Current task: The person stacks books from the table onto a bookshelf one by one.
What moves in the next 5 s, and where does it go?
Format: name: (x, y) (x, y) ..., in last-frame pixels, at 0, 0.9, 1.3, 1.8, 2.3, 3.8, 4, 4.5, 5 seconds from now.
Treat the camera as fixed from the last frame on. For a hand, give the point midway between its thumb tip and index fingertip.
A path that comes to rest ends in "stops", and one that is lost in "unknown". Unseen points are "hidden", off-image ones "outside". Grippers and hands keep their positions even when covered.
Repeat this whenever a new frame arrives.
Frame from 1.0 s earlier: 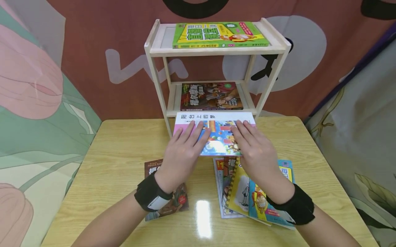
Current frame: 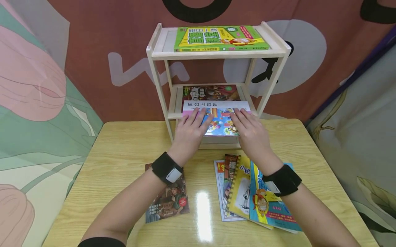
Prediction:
pink illustrated book: (217, 118) (215, 113) (214, 105) (212, 100) hidden (212, 97) stops
left hand: (209, 119) (208, 121) (206, 113) (204, 107) unknown
right hand: (236, 120) (229, 120) (226, 111) (224, 105) unknown

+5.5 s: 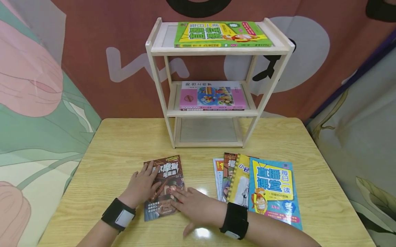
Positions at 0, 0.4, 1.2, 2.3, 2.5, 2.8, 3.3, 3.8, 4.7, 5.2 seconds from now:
dark brown detective book: (165, 187) (166, 186) (174, 179) (175, 179) (177, 179) (176, 179) (177, 179) (178, 178) (185, 165) (197, 142)
left hand: (162, 175) (161, 177) (163, 186) (170, 197) (172, 195) (174, 190) (172, 189) (170, 186) (175, 167) (187, 145)
right hand: (178, 220) (183, 212) (190, 193) (195, 185) (195, 184) (194, 181) (196, 182) (191, 180) (200, 163) (215, 142)

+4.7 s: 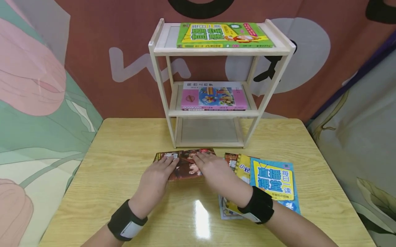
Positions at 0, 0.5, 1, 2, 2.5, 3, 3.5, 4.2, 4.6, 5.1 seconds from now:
dark brown detective book: (186, 165) (199, 141) (217, 118) (215, 112) (215, 105) (214, 97) (213, 93) stops
left hand: (177, 167) (189, 145) (207, 121) (207, 124) (207, 116) (206, 106) (205, 103) (203, 100) stops
right hand: (201, 163) (216, 142) (234, 118) (230, 124) (230, 116) (227, 107) (227, 103) (226, 101) unknown

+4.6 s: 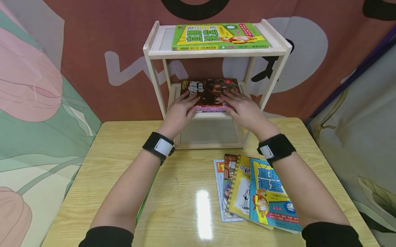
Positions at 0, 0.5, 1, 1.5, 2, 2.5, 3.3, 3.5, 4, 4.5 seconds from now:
blue and yellow book: (274, 194) (274, 194) (274, 194) (274, 194) (274, 194) (271, 193) (267, 184) (264, 176) (264, 170) (256, 162)
left hand: (201, 102) (199, 100) (196, 104) (201, 141) (203, 169) (206, 170) unknown

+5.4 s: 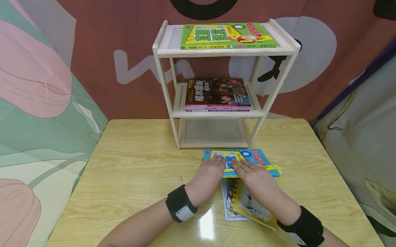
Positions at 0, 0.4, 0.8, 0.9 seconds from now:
blue and yellow book: (239, 163) (230, 157) (233, 132) (235, 125)
left hand: (223, 167) (216, 161) (218, 135) (218, 129)
right hand: (239, 170) (250, 162) (258, 136) (259, 129)

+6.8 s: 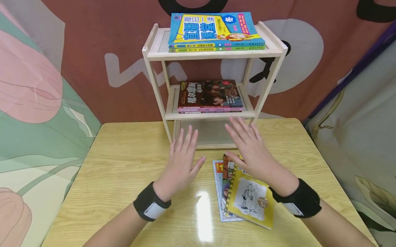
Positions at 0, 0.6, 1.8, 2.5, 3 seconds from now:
yellow diary book: (251, 194) (251, 190) (251, 186) (261, 179) (262, 172)
left hand: (203, 145) (198, 172) stops
right hand: (227, 140) (232, 191) (238, 202) (255, 186) (259, 179)

